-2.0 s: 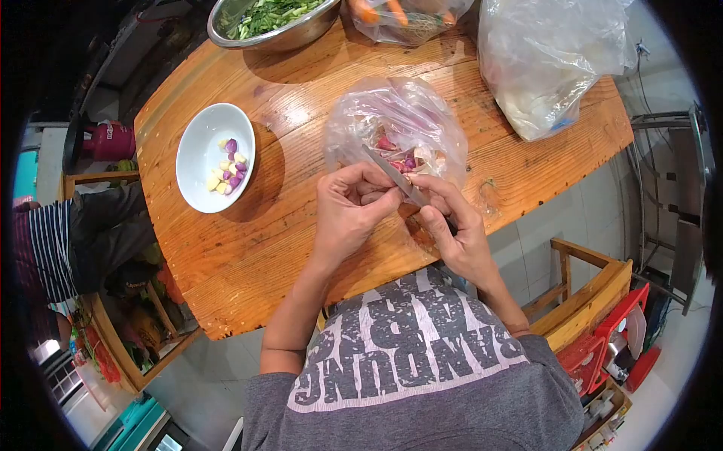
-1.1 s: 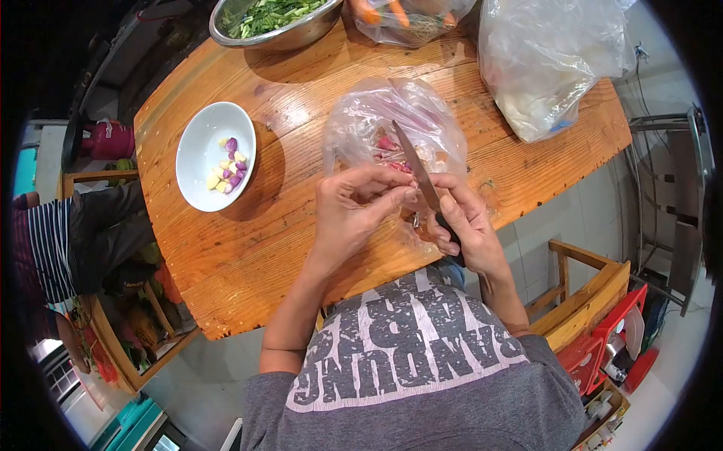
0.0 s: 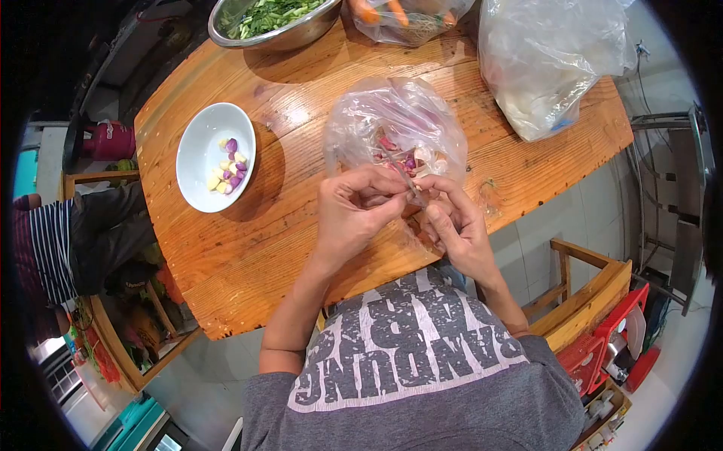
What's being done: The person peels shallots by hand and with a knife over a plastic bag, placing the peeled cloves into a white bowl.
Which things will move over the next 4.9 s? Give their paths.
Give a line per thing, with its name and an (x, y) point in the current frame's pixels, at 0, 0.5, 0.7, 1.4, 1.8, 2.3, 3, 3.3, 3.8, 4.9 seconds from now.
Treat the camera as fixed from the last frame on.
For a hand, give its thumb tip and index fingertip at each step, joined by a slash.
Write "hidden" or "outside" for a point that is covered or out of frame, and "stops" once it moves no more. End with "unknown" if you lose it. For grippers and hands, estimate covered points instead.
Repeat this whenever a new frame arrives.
black-handled kitchen knife: (417, 195) (428, 190) (428, 188) (421, 190) (418, 190) (419, 189) (424, 185) (429, 184) (422, 188) (420, 189)
small purple shallot: (408, 192) (410, 183) (394, 167) (403, 175) (403, 174) (403, 173) (411, 183) (410, 179) (408, 180) (406, 174)
left hand: (400, 196)/(401, 185) (407, 187)/(410, 171) (386, 172)/(392, 158) (395, 178)/(397, 169) (395, 179)/(395, 171) (395, 178)/(394, 172) (408, 187)/(407, 181) (404, 186)/(402, 179) (400, 184)/(401, 174) (400, 178)/(403, 167)
right hand: (429, 210)/(417, 185) (447, 191)/(421, 184) (445, 192)/(421, 183) (440, 197)/(414, 171) (437, 196)/(409, 174) (436, 196)/(409, 172) (437, 192)/(418, 180) (448, 189)/(423, 182) (438, 194)/(415, 175) (436, 191)/(410, 172)

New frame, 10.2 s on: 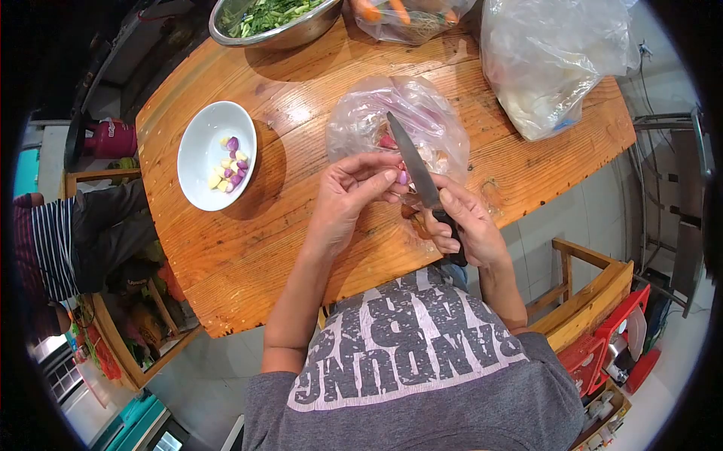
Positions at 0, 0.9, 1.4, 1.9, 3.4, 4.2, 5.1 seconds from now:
black-handled kitchen knife: (427, 189) (466, 188) (452, 175) (475, 167) (427, 189) (423, 196) (439, 188)
small purple shallot: (401, 177) (229, 161) hidden hidden hidden hidden hidden
clear plastic bag of shallots, garlic and peels: (398, 139) (398, 139) (398, 139) (413, 140) (407, 138) stops
left hand: (391, 171)/(400, 162) (230, 166)/(227, 158) (209, 178)/(205, 164) (403, 156)/(421, 139) (406, 187)/(402, 173) (411, 197)/(409, 188) (410, 200)/(412, 181)
right hand: (445, 192)/(415, 172) (441, 188)/(442, 176) (438, 198)/(419, 145) (471, 179)/(485, 105) (438, 210)/(435, 171) (432, 213)/(424, 184) (456, 191)/(434, 187)

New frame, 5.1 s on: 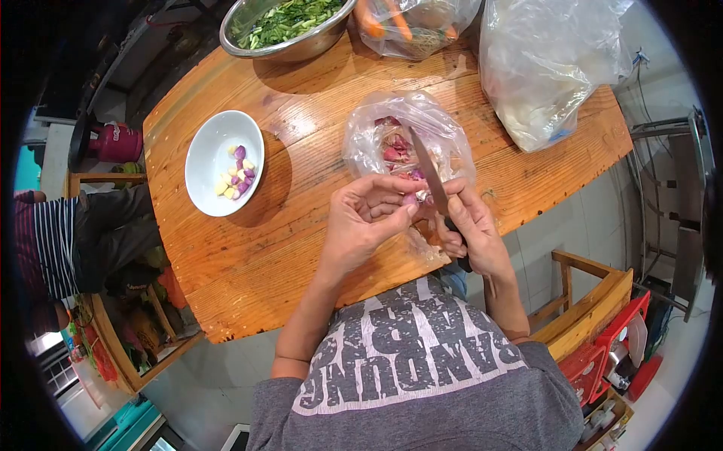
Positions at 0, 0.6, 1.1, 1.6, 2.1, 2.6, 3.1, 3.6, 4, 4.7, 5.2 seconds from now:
black-handled kitchen knife: (438, 196) (420, 205) (421, 204) (432, 197) (435, 198) (436, 200) (436, 197) (428, 200) (425, 198) stops
small purple shallot: (411, 200) (408, 190) (412, 196) (418, 194) (409, 195) (414, 194) (415, 180) (412, 182) stops
left hand: (411, 208)/(413, 190) (408, 199)/(404, 177) (408, 203)/(406, 194) (420, 203)/(417, 186) (406, 205)/(404, 184) (413, 201)/(413, 179) (408, 186)/(408, 170) (404, 190)/(405, 179) (411, 196)/(403, 178) (409, 194)/(392, 171) (407, 194)/(390, 173)
right hand: (455, 199)/(434, 196) (437, 222)/(421, 184) (436, 222)/(424, 190) (448, 208)/(434, 196) (451, 200)/(430, 192) (451, 200)/(432, 186) (454, 197)/(431, 169) (443, 205)/(421, 176) (436, 205)/(419, 185) stops

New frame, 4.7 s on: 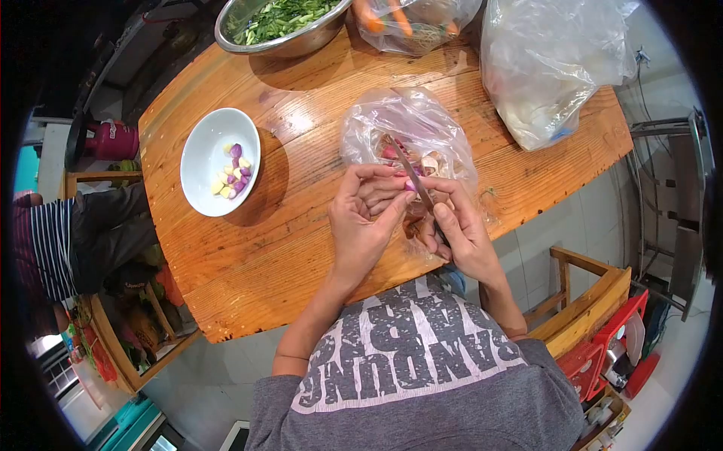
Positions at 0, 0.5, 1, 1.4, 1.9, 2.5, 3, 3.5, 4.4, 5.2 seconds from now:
black-handled kitchen knife: (425, 197) (422, 196) (424, 197) (425, 195) (429, 200) (432, 195) (445, 187) (474, 196) (470, 161) (482, 192)
small purple shallot: (411, 186) (408, 185) (408, 184) (406, 184) (406, 193) (413, 189) (396, 193) (289, 197) hidden hidden
left hand: (409, 194)/(392, 170) (408, 194)/(390, 172) (406, 193)/(391, 170) (406, 194)/(396, 175) (408, 202)/(403, 180) (402, 196)/(405, 183) (387, 189)/(394, 178) (285, 199)/(279, 189) (423, 153)/(439, 133) (429, 182)/(427, 170)
right hand: (439, 205)/(418, 184) (436, 209)/(415, 184) (436, 210)/(415, 183) (437, 207)/(418, 183) (451, 202)/(420, 184) (447, 200)/(421, 181) (460, 191)/(433, 171) (461, 202)/(451, 172) (455, 173)/(468, 111) (487, 184)/(472, 152)

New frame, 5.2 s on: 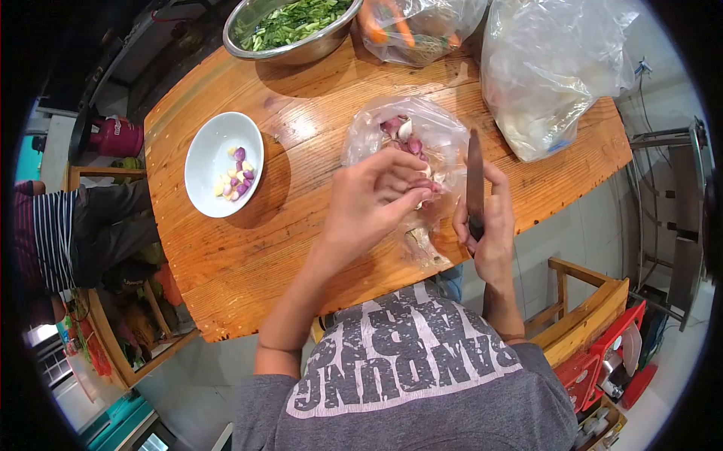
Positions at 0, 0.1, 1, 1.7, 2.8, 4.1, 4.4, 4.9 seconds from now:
black-handled kitchen knife: (476, 201) (456, 206) (416, 213) (435, 207) (417, 213) (423, 216) (426, 212) (436, 206)
small purple shallot: (430, 186) (418, 193) (404, 206) (416, 205) (406, 203) (408, 202) (408, 208) (396, 199)
left hand: (425, 190)/(424, 178) (413, 199)/(413, 183) (400, 205)/(400, 200) (412, 209)/(412, 195) (404, 211)/(401, 189) (407, 213)/(404, 195) (405, 219)/(402, 199) (390, 204)/(394, 187)
right hand: (481, 193)/(467, 162) (464, 204)/(452, 180) (425, 225)/(416, 201) (452, 210)/(434, 206) (433, 222)/(416, 193) (432, 214)/(423, 205) (441, 208)/(423, 207) (448, 199)/(429, 181)

